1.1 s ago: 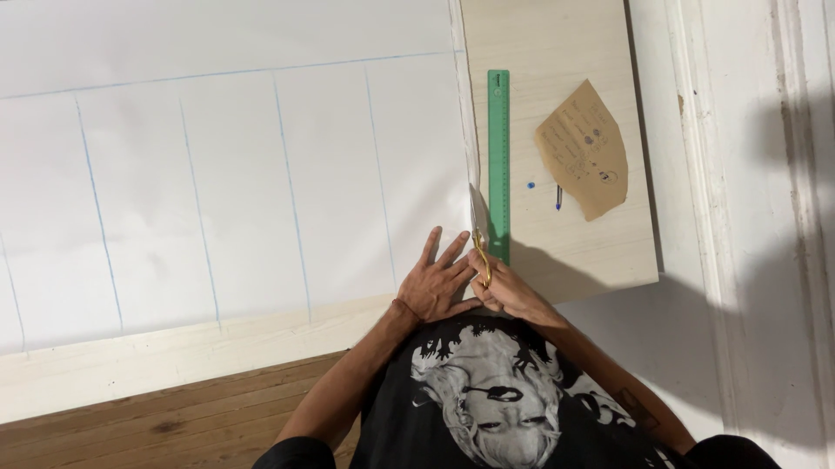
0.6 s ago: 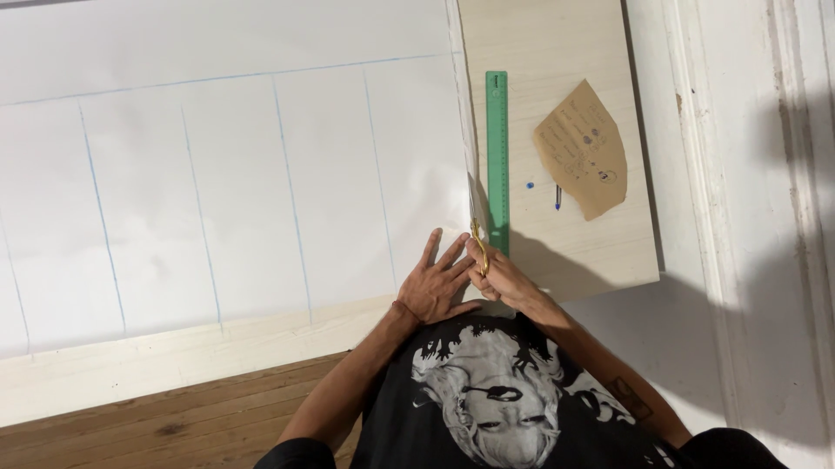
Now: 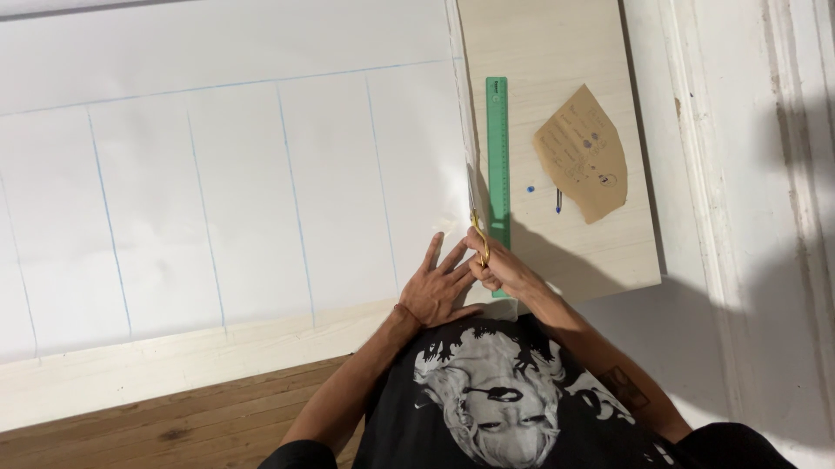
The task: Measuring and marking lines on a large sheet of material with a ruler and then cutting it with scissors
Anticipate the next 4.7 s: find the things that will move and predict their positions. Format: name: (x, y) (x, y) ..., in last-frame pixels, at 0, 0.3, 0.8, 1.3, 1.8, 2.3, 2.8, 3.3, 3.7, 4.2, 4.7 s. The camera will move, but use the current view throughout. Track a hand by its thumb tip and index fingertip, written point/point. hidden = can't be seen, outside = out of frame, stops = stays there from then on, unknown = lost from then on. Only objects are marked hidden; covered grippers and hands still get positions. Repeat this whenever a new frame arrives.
gold-handled scissors: (475, 219) (474, 215) (474, 209) (470, 193) (471, 188) (467, 171) (467, 167) (467, 158) (466, 145) (464, 139) (463, 129)
right hand: (471, 224)/(459, 247) (468, 224)/(458, 245) (466, 217)/(460, 236) (466, 198)/(458, 223) (461, 197)/(458, 214) (463, 174)/(458, 204) (461, 171)/(461, 195) (461, 159)/(459, 186) (459, 147)/(456, 178) (456, 143)/(457, 169) (457, 130)/(455, 159)

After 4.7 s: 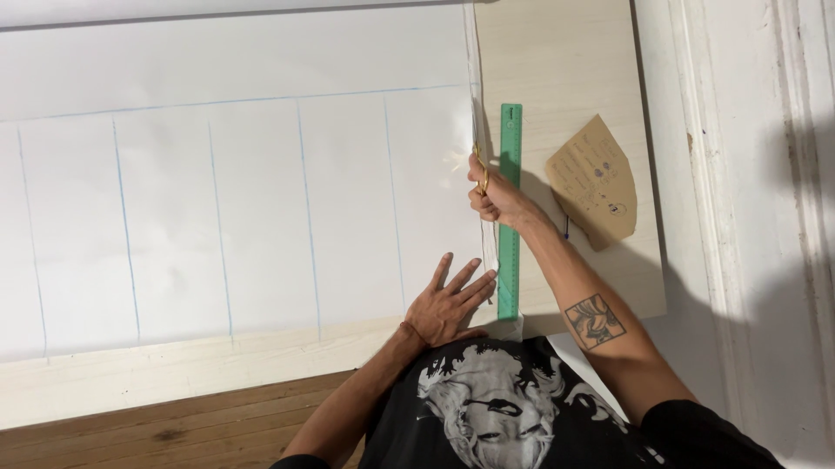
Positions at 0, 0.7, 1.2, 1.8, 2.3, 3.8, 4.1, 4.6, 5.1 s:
gold-handled scissors: (478, 150) (475, 139) (476, 123) (475, 116) (475, 110) (469, 77) (471, 65) (469, 47) (485, 52)
left hand: (489, 332)/(497, 283) (489, 329)/(497, 283) (488, 329)/(497, 283) (488, 330)/(497, 284) (487, 330)/(497, 285) (481, 317)/(497, 285) (477, 311)/(497, 284) (487, 330)/(497, 282) (488, 320)/(499, 286)
right hand: (471, 150)/(467, 178) (468, 141)/(469, 167) (472, 122)/(471, 156) (470, 117)/(472, 148) (466, 112)/(471, 140) (458, 76)/(469, 106) (464, 61)/(463, 100) (462, 37)/(455, 82) (489, 53)/(474, 83)

